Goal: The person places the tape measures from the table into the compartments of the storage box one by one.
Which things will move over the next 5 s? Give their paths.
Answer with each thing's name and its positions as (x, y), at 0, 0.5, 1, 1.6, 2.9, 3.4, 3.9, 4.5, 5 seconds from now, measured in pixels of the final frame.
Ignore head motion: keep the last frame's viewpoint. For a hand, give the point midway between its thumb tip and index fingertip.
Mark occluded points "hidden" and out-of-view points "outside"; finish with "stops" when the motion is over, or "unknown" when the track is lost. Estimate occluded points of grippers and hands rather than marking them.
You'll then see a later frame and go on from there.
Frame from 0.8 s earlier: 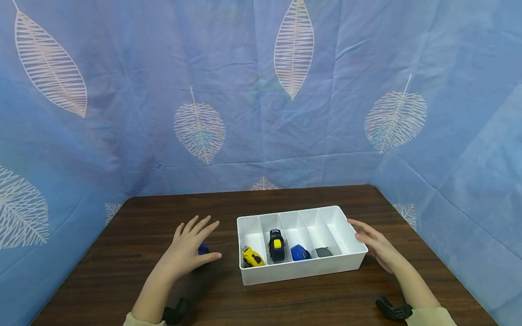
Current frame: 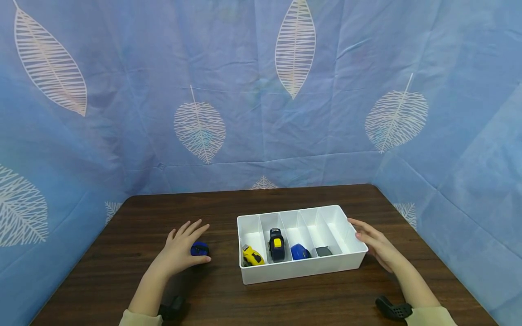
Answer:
blue and black tape measure: (199, 251) (199, 251) (199, 251) (199, 251) (197, 249) (197, 243) (199, 237) (203, 232) (207, 226)

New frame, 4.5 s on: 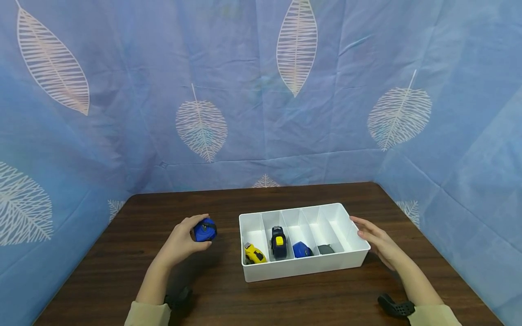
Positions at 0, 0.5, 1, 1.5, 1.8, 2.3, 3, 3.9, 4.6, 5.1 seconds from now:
blue and black tape measure: (205, 230) (209, 224) (216, 220) (229, 216) (237, 214) (248, 214) (269, 217) (296, 222) (315, 226) (327, 224)
left hand: (216, 228) (222, 222) (229, 218) (240, 214) (249, 212) (259, 212) (281, 215) (308, 221) (327, 224) (338, 224)

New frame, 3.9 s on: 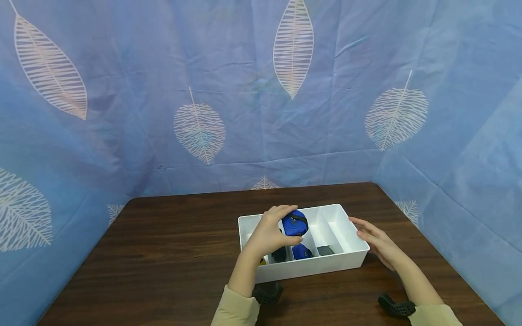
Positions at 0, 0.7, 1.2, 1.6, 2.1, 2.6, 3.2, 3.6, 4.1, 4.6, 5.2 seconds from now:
blue and black tape measure: (295, 224) (315, 227) (326, 225) (334, 227) (344, 233) (349, 234) (351, 234) (349, 233) (350, 236) (352, 240) hidden
left hand: (307, 222) (327, 225) (338, 224) (345, 226) (355, 232) (360, 234) (362, 234) (361, 233) (362, 236) (363, 237) (363, 244)

